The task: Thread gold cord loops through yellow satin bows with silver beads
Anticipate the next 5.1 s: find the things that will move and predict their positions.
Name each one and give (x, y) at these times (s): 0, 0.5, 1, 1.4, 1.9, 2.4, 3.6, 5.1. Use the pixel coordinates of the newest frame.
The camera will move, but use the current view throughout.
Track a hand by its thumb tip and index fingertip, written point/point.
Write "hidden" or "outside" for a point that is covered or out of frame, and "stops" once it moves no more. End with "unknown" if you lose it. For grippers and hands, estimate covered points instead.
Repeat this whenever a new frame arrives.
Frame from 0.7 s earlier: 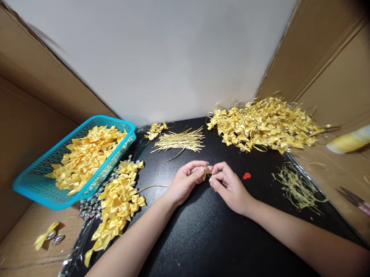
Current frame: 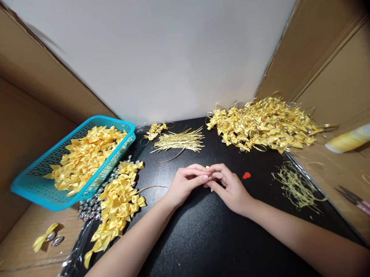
needle with gold thread: (199, 169) (190, 167) (206, 170) (220, 173) (216, 189) (218, 193) (215, 191) (226, 158)
left hand: (210, 179)/(211, 177) (176, 155)/(177, 156) (210, 181)/(214, 175) (204, 174)/(201, 172) (207, 176)/(206, 176) (208, 176)/(206, 178) (208, 182)/(208, 184) (202, 175)/(203, 178)
right hand: (207, 182)/(206, 175) (205, 181)/(204, 179) (205, 184)/(204, 188) (226, 162)/(221, 168) (215, 173)/(223, 185) (214, 179)/(221, 188) (212, 177)/(217, 189) (260, 124)/(263, 127)

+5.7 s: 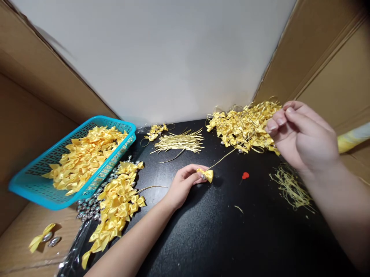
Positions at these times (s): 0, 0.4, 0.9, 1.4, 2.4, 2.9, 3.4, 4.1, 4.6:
yellow satin bow: (206, 175) (203, 175) (205, 177) (209, 181) (211, 182) (210, 181) (212, 183) (209, 183) (208, 183)
left hand: (204, 174)/(205, 174) (203, 172)/(198, 169) (205, 173)/(202, 174) (210, 178)/(210, 178) (211, 183)/(211, 177) (212, 184)/(212, 178) (215, 186)/(214, 178) (215, 187)/(210, 182) (213, 185)/(209, 181)
right hand: (280, 111)/(287, 111) (263, 121)/(271, 121) (265, 120)/(271, 121) (270, 118)/(278, 118) (269, 118)/(276, 119) (268, 118)/(275, 119) (268, 119)/(274, 120) (264, 121)/(270, 122) (265, 120)/(272, 121)

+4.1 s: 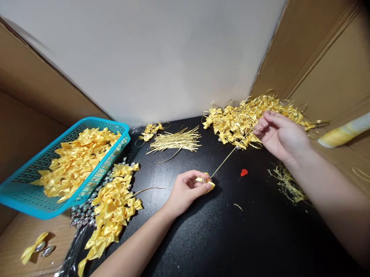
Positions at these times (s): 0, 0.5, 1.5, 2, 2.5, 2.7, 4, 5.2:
yellow satin bow: (207, 182) (206, 182) (205, 179) (226, 219) (226, 217) (225, 219) (224, 221) (221, 222)
silver bead: (204, 180) (202, 181) (201, 180) hidden hidden hidden hidden (223, 227)
needle with gold thread: (224, 161) (224, 161) (224, 161) (216, 176) (211, 173) (210, 173) (209, 168) (209, 168)
short gold cord: (150, 189) (150, 189) (150, 189) (150, 189) (150, 189) (150, 189) (148, 192) (213, 195)
left hand: (213, 187)/(208, 181) (211, 184)/(207, 180) (210, 186)/(207, 183) (226, 223)/(224, 222) (228, 228)/(222, 227) (228, 231)/(225, 225) (221, 232)/(220, 229) (208, 200)/(204, 211)
right hand: (261, 115)/(268, 117) (263, 115)/(269, 116) (263, 115)/(269, 117) (213, 128)/(214, 129) (201, 139)/(201, 138) (202, 139)/(200, 139) (156, 187)/(158, 185) (228, 187)/(221, 190)

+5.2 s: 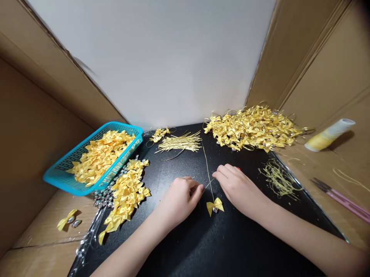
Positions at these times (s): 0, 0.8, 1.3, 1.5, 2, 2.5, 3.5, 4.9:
short gold cord: (209, 184) (209, 180) (208, 184) (207, 186) (207, 190) (209, 195) (212, 199) (218, 203)
left hand: (204, 187)/(201, 198) (206, 181)/(206, 183) (206, 182)/(201, 182) (207, 182)/(202, 184) (205, 183)/(202, 188) (208, 186)/(201, 190) (208, 188)/(201, 188) (210, 192)/(211, 193)
right hand: (221, 179)/(215, 181) (212, 183)/(216, 184) (210, 184)/(218, 185) (208, 188)/(218, 188) (210, 189)/(218, 193) (213, 189)/(219, 194) (212, 190)/(213, 194) (214, 191)/(213, 197)

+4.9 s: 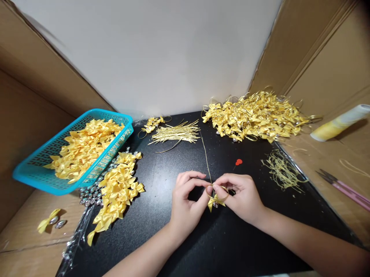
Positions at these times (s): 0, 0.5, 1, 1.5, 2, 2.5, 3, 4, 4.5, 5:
yellow satin bow: (216, 202) (216, 202) (216, 202) (216, 202) (216, 202) (212, 197) (211, 185) stops
silver bead: (216, 205) (216, 205) (216, 205) (216, 205) (216, 205) (214, 198) (213, 188) hidden hidden hidden
short gold cord: (220, 199) (219, 198) (217, 197) (215, 198) (219, 192) (219, 199) (220, 197) (220, 197) (219, 196) (211, 187)
left hand: (210, 187)/(211, 188) (210, 187)/(212, 188) (209, 186)/(212, 185) (211, 188)/(213, 187) (212, 198)/(208, 193) (209, 195)/(206, 198) (211, 184)/(209, 189) (216, 192)/(215, 191) (214, 188)/(215, 188) (211, 188)/(211, 194)
right hand: (215, 186)/(214, 193) (214, 186)/(212, 189) (212, 185)/(209, 185) (215, 188)/(212, 192) (216, 186)/(219, 197) (215, 194)/(219, 201) (216, 185)/(217, 195) (214, 185)/(216, 196) (214, 185)/(216, 194) (214, 186)/(210, 183)

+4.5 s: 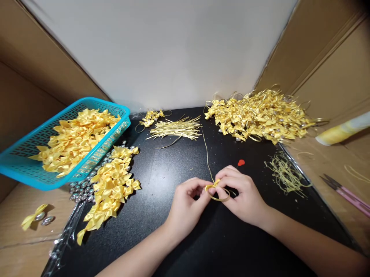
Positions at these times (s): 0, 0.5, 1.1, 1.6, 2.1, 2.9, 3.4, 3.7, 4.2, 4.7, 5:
yellow satin bow: (213, 185) (211, 186) (209, 186) (196, 168) (202, 161) outside (218, 173) (220, 159) (217, 162) stops
silver bead: hidden hidden hidden (195, 171) (201, 165) outside (213, 176) (215, 165) (213, 167) (215, 169) (216, 169)
needle with gold thread: (208, 154) (208, 154) (207, 153) (224, 179) (236, 183) (235, 193) (233, 164) (225, 173) stops
short gold cord: (220, 199) (212, 188) (210, 184) (191, 162) (195, 160) (193, 261) (202, 166) (206, 157) stops
left hand: (216, 189)/(216, 189) (212, 189)/(211, 195) (214, 188)/(211, 197) (197, 167)/(195, 169) (203, 160)/(200, 161) (218, 260)/(217, 246) (216, 171)/(210, 175) (216, 162)/(212, 164) (214, 163)/(208, 168) (217, 165)/(209, 169) (217, 165)/(211, 169)
right hand: (215, 186)/(217, 196) (215, 187)/(211, 183) (214, 183)/(214, 191) (269, 196)/(260, 203) (299, 212)/(296, 225) (240, 165)/(237, 166) (243, 142)/(241, 149) (231, 169)/(234, 182) (231, 168)/(232, 179) stops

